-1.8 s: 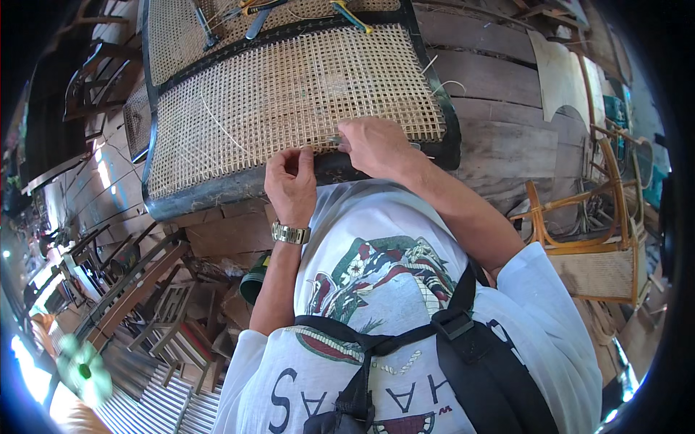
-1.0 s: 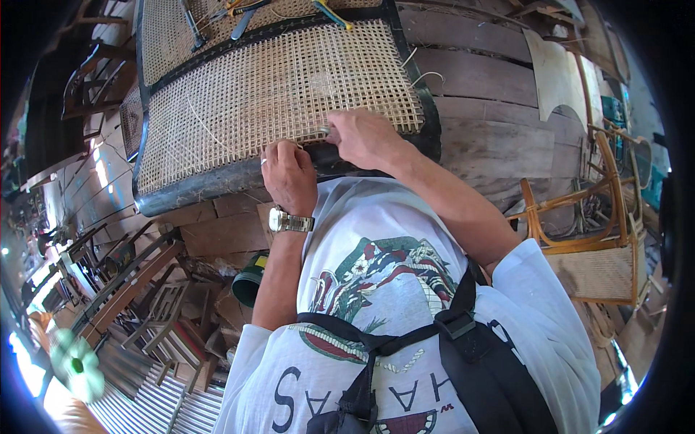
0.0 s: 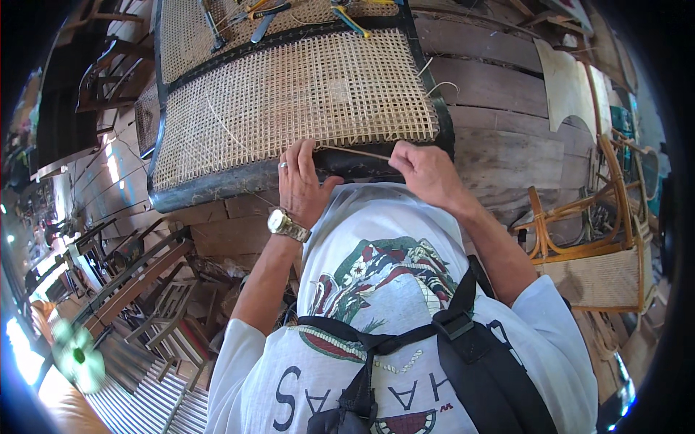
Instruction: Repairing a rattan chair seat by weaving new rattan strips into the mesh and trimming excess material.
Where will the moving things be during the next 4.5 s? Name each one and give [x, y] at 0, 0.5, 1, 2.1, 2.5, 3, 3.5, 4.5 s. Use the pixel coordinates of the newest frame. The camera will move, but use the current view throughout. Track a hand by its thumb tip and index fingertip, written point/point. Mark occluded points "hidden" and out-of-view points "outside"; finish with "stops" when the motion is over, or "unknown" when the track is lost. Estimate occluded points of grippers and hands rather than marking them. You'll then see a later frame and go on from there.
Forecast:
thin rattan strip: [353, 151] [341, 145] [341, 143] [318, 144] [330, 145] [317, 144] [329, 145] [332, 145]
left hand: [339, 179]/[313, 139] [318, 152]/[297, 122] [326, 138]/[320, 120] [305, 152]/[296, 140] [305, 146]/[301, 146] [274, 138]/[270, 137] [305, 138]/[299, 134] [305, 150]/[299, 151]
right hand: [394, 160]/[400, 161] [375, 141]/[386, 134] [345, 142]/[359, 139] [338, 142]/[343, 137] [350, 139]/[361, 135] [349, 148]/[359, 144] [351, 148]/[359, 143] [359, 133]/[371, 132]

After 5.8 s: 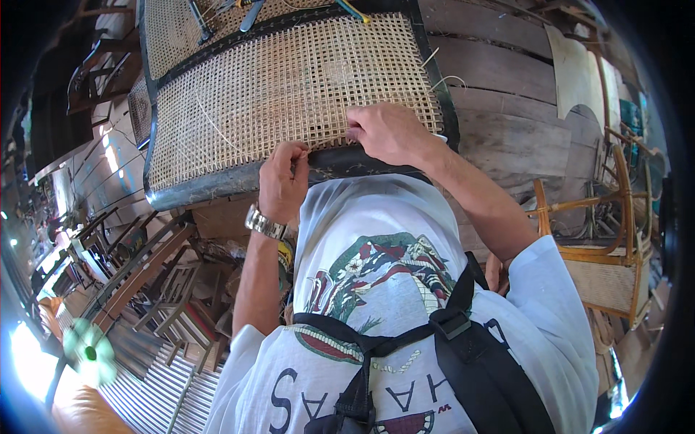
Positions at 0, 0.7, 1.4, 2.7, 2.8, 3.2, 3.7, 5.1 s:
yellow-green pruning shears: [347, 8] [347, 8] [347, 8] [347, 8] [347, 8] [347, 8] [347, 8] [359, 121]
thin rattan strip: [328, 144] [351, 141] [352, 141] [292, 163] [325, 151] [302, 150] [275, 149] [276, 171]
slim metal weaving tool: [440, 138] [457, 156] [473, 174] hidden hidden hidden hidden [287, 29]
left hand: [304, 155]/[301, 153] [310, 145]/[310, 119] [308, 152]/[297, 120] [328, 163]/[332, 159] [328, 161]/[334, 160] [332, 152]/[342, 161] [302, 176]/[325, 191] [310, 190]/[341, 187]
right hand: [352, 133]/[363, 131] [386, 131]/[393, 128] [405, 136]/[414, 135] [468, 146]/[458, 157] [486, 154]/[473, 168] [459, 139]/[460, 157] [301, 21]/[301, 21] [374, 118]/[381, 131]

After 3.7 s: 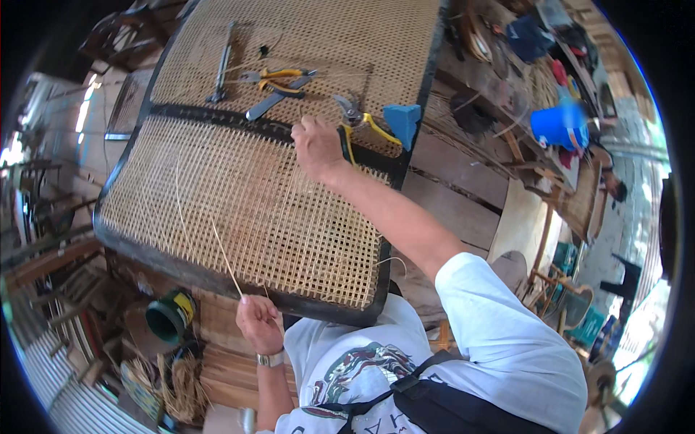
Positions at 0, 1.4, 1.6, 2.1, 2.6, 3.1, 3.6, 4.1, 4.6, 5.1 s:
yellow-green pruning shears: [357, 119] [309, 276] [301, 272] [347, 282] [312, 115] [310, 136] stops
thin rattan strip: [226, 260] [221, 283] [223, 282] [219, 315] [215, 296] [194, 311] [114, 250] [226, 270] [217, 241] [192, 232]
left hand: [242, 296]/[258, 315] [246, 313]/[273, 321] [250, 310]/[276, 318] [240, 322]/[256, 319] [264, 277]/[243, 288] [192, 314]/[200, 312] [134, 264]/[139, 255] [199, 259]/[204, 254] [219, 259]/[218, 254] [202, 254]/[203, 263]
right hand: [301, 137]/[302, 136] [322, 286]/[321, 285] [308, 270]/[307, 278] [361, 285]/[350, 294] [316, 133]/[316, 100] [282, 178]/[287, 153] [213, 263]/[216, 261] [261, 272]/[256, 272] [211, 227]/[208, 225] [262, 247]/[258, 242]

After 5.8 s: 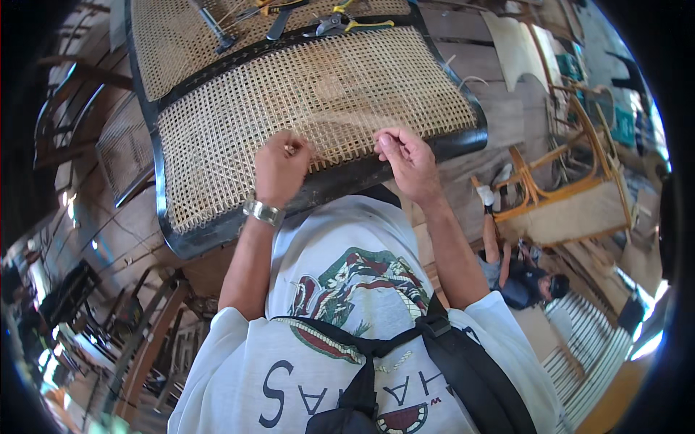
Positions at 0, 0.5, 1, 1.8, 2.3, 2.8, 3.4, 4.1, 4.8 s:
thin rattan strip: [342, 117] [263, 134] [241, 127] [402, 188] [401, 185] [396, 184] [412, 178] [354, 182] [354, 179]
slim metal weaving tool: hidden hidden hidden hidden hidden hidden [294, 38] [296, 135] hidden
left hand: [305, 144]/[298, 146] [213, 115]/[209, 118] [160, 102]/[164, 100] [205, 13]/[208, 29] [273, 38]/[266, 36] [306, 47]/[298, 43] [269, 45]/[264, 43] [294, 137]/[293, 142] [312, 144]/[303, 142]
right hand: [382, 138]/[376, 137] [322, 162]/[323, 153] [312, 148]/[317, 146] [488, 184]/[487, 183] [487, 166]/[487, 164] [478, 164]/[477, 162] [482, 157]/[481, 152] [357, 155]/[359, 150] [350, 157]/[355, 153]

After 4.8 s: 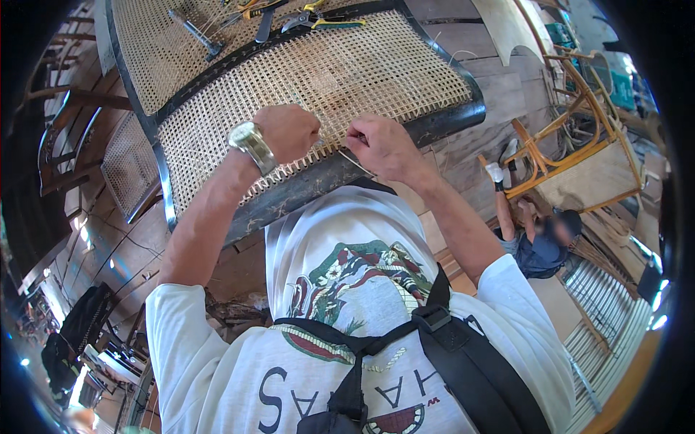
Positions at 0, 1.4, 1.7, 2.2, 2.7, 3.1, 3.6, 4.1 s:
thin rattan strip: [356, 163] [338, 147] [336, 144] [346, 155] [338, 146] [357, 155] [353, 153] [361, 157]
left hand: [310, 134]/[302, 133] [321, 138]/[310, 136] [320, 138]/[311, 137] [320, 140]/[313, 137] [321, 141]/[314, 138] [321, 142]/[315, 138] [320, 142]/[314, 137] [310, 153]/[298, 156]
right hand: [349, 142]/[355, 137] [345, 141]/[350, 139] [343, 139]/[349, 136] [347, 138]/[352, 137] [346, 140]/[352, 140] [342, 141]/[345, 135] [339, 142]/[339, 135] [337, 141]/[336, 134]

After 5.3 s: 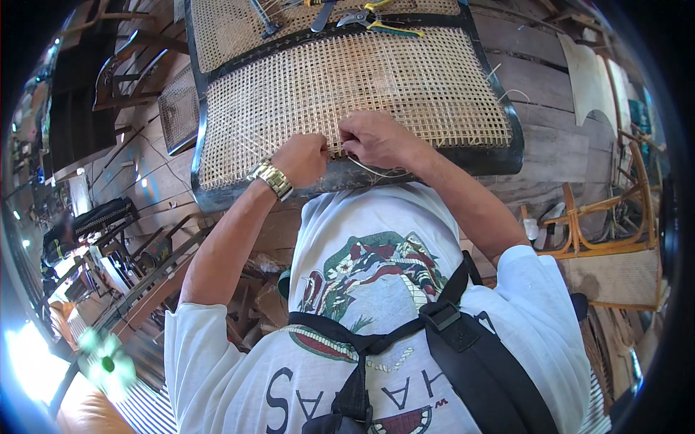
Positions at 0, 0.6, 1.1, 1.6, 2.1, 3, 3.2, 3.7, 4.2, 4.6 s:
thin rattan strip: [371, 170] [369, 168] [367, 171] [358, 163] [364, 168] [359, 159] [359, 161] [336, 155] [349, 155] [333, 159]
slim metal weaving tool: hidden hidden hidden [307, 169] [331, 150] [323, 153] [337, 129] [251, 153] [251, 151] [247, 141]
left hand: [326, 153]/[320, 156] [334, 147]/[322, 156] [299, 164]/[300, 170] [320, 165]/[320, 162] [331, 153]/[325, 151] [337, 157]/[330, 159] [338, 149]/[341, 158] [264, 161]/[262, 175] [266, 158]/[264, 173] [262, 149]/[263, 161]
right hand: [350, 145]/[351, 140] [348, 143]/[351, 140] [357, 145]/[365, 142] [353, 146]/[358, 142] [356, 144]/[365, 143] [378, 166]/[389, 169] [373, 168]/[383, 172] [361, 161]/[367, 146] [368, 170]/[374, 161] [364, 155]/[371, 153]

